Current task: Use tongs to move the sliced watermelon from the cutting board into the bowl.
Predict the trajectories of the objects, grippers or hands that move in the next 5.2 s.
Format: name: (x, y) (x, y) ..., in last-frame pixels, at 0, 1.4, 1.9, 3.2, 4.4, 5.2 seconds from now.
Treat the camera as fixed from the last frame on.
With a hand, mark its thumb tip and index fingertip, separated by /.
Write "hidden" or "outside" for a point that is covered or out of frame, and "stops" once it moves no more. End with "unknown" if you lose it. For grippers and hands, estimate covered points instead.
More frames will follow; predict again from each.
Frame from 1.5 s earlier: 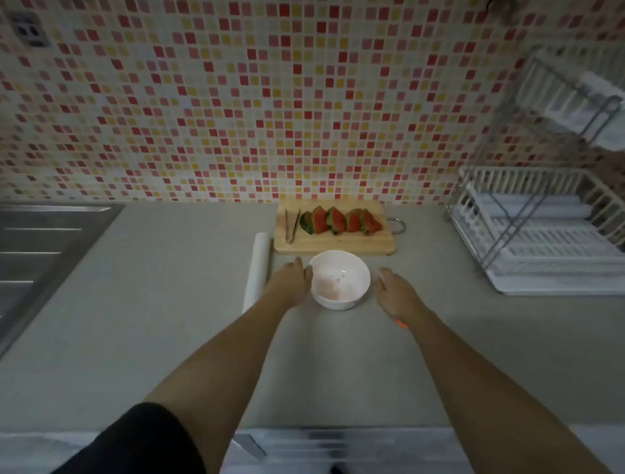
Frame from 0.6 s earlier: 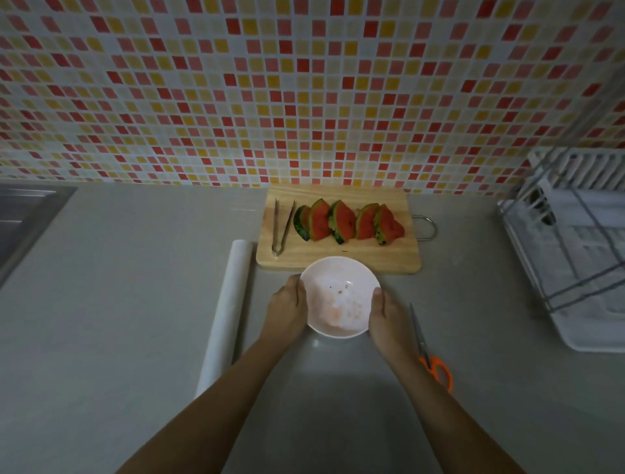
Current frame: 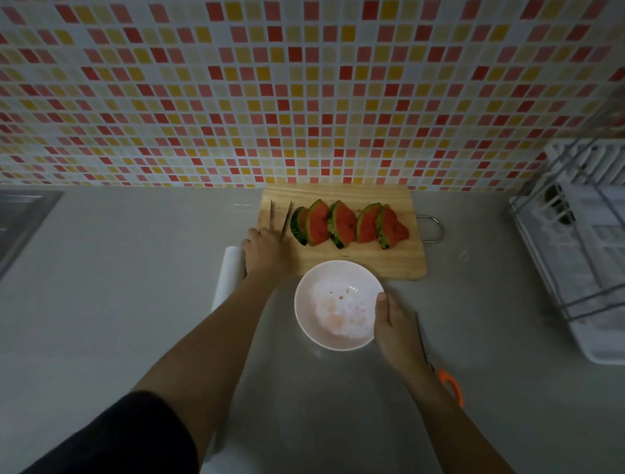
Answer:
metal tongs: (278, 225) (332, 237) (316, 304) (320, 236) (315, 237) (299, 228)
watermelon slice: (391, 228) (378, 230) (343, 310) (342, 312) hidden hidden
watermelon slice: (368, 224) (368, 224) (368, 224) (361, 245) (347, 312) hidden
watermelon slice: (342, 224) (342, 224) (342, 224) (342, 224) (348, 222) (355, 315)
left hand: (275, 238)/(266, 235) (312, 237)/(309, 250) (311, 294)/(281, 308) (299, 241)/(308, 244) (298, 239)/(303, 246) (289, 229)/(268, 251)

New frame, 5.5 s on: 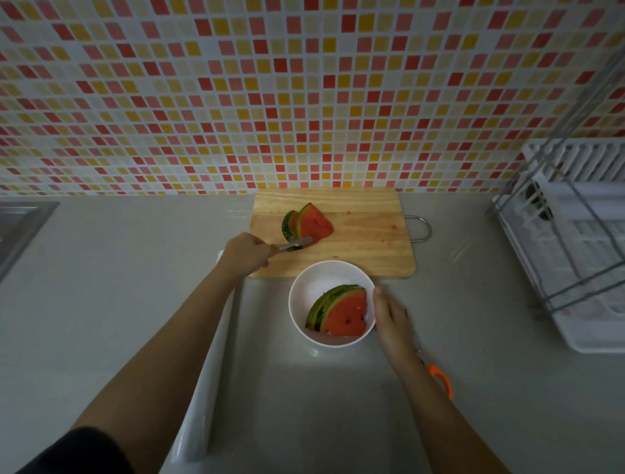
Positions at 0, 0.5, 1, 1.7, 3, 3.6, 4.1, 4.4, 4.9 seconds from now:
metal tongs: (287, 245) (281, 241) (293, 316) (289, 260) (281, 224) (282, 230) (281, 225) (301, 232) (294, 250)
watermelon slice: (313, 224) (319, 230) (342, 314) stops
small watermelon slice: (290, 226) (290, 226) (290, 226) (290, 226) (290, 226) (301, 229) (296, 225) (307, 222) (317, 231)
left hand: (278, 244)/(271, 261) (265, 240)/(267, 242) (276, 307)/(276, 323) (269, 251)/(271, 260) (274, 227)/(272, 240) (270, 242)/(269, 249) (272, 231)/(269, 234) (279, 251)/(288, 236) (286, 263)/(286, 245)

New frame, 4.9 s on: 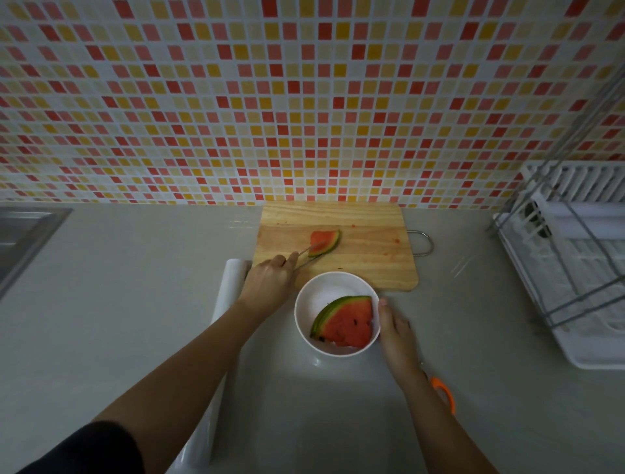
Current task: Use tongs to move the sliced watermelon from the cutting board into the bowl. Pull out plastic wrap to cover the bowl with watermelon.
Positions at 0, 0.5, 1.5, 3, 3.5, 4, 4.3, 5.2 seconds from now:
white bowl: (338, 314) (338, 318) (337, 318) (328, 374) (327, 369) (330, 378) stops
metal tongs: (301, 260) (285, 299) (284, 261) (262, 281) stops
small watermelon slice: (324, 242) (329, 280) (301, 385) stops
roll of plastic wrap: (219, 381) (219, 381) (219, 381) (219, 381) (212, 362) (218, 363) (277, 282) (310, 271)
left hand: (292, 273)/(293, 255) (268, 294)/(273, 304) (278, 261)/(279, 277) (285, 333)/(302, 334) (200, 323)/(212, 340) (225, 308)/(222, 324) (279, 227)/(286, 219) (327, 217)/(306, 182)
right hand: (383, 300)/(365, 314) (381, 300)/(363, 312) (383, 299)/(364, 312) (380, 336)/(362, 348) (381, 337)/(364, 342) (390, 332)/(386, 315) (388, 241)/(377, 232) (457, 57)/(420, 79)

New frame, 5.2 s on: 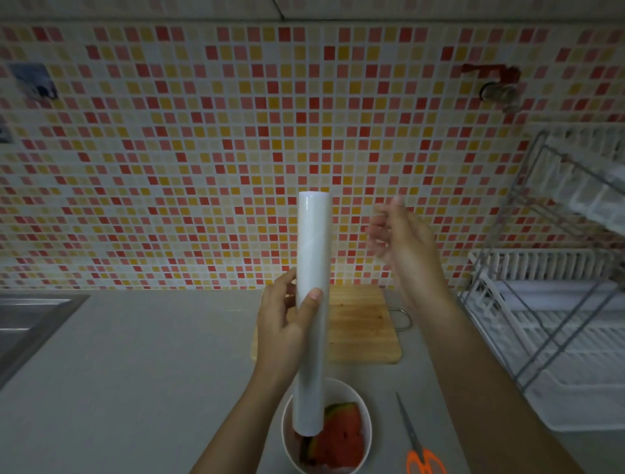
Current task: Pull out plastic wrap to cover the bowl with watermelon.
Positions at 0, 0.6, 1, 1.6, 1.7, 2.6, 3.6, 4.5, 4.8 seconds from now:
roll of plastic wrap: (311, 313) (320, 309) (309, 305) (304, 292) (304, 287) (305, 265) (311, 371) (323, 418) (319, 423)
left hand: (319, 288)/(304, 266) (325, 289)/(315, 263) (311, 283)/(307, 256) (301, 270)/(307, 254) (302, 269)/(308, 254) (299, 240)/(316, 239) (339, 327)/(310, 320) (322, 370)/(323, 380) (334, 382)/(309, 387)
right hand: (385, 199)/(369, 208) (355, 212)/(351, 214) (340, 234)/(336, 235) (330, 277)/(330, 283) (342, 270)/(339, 278) (334, 340)/(327, 341) (357, 310)/(345, 330) (398, 371)/(384, 385) (390, 381)/(375, 392)

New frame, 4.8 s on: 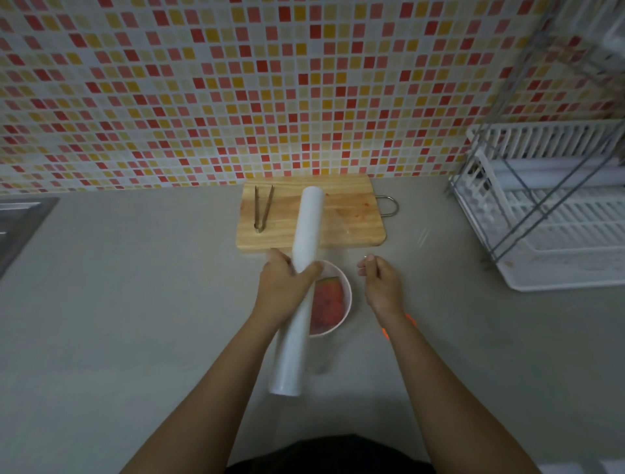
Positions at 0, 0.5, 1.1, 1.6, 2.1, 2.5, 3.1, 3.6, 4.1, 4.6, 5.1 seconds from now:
white bowl: (320, 298) (320, 298) (320, 298) (320, 298) (320, 298) (309, 296) (309, 297) (305, 297) (322, 281) (322, 280) (325, 271)
roll of plastic wrap: (300, 290) (277, 295) (260, 298) (256, 302) (256, 302) (256, 301) (256, 304) (251, 301) (267, 288) (268, 291) (268, 284)
left hand: (315, 257)/(292, 264) (297, 264)/(267, 261) (270, 271)/(255, 270) (262, 272)/(253, 251) (261, 273)/(251, 252) (260, 272)/(251, 252) (258, 271)/(241, 258) (245, 273)/(244, 272) (271, 275)/(263, 280) (271, 273)/(265, 277) (273, 292)/(265, 291)
right hand: (371, 258)/(357, 269) (361, 262)/(348, 271) (355, 262)/(344, 271) (347, 267)/(338, 258) (365, 261)/(330, 288) (354, 273)/(353, 256) (355, 281)/(335, 288) (349, 283)/(330, 290) (364, 267)/(356, 270) (367, 264)/(358, 265) (369, 259)/(359, 262)

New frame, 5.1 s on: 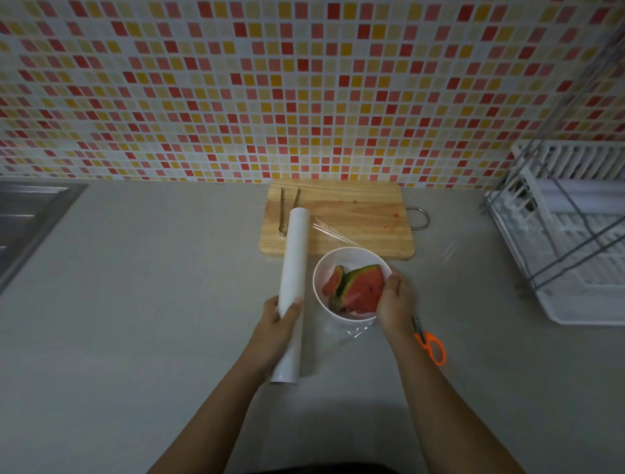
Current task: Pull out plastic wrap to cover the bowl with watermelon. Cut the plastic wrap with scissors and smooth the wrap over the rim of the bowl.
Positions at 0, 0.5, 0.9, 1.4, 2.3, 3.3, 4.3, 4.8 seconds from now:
orange-handled scissors: (423, 335) (423, 335) (423, 335) (423, 335) (421, 333) (337, 321) (295, 435) (294, 399)
left hand: (297, 302)/(288, 300) (289, 315)/(288, 310) (291, 328)/(295, 331) (286, 325)/(292, 324) (286, 325)/(292, 328) (286, 325)/(291, 326) (285, 326)/(288, 339) (285, 327)/(289, 337)
right hand: (398, 275)/(386, 277) (397, 274)/(386, 276) (398, 276)/(384, 281) (398, 276)/(384, 280) (422, 334)/(434, 338) (324, 334)/(333, 322) (283, 426)/(291, 446) (282, 411)/(288, 415)

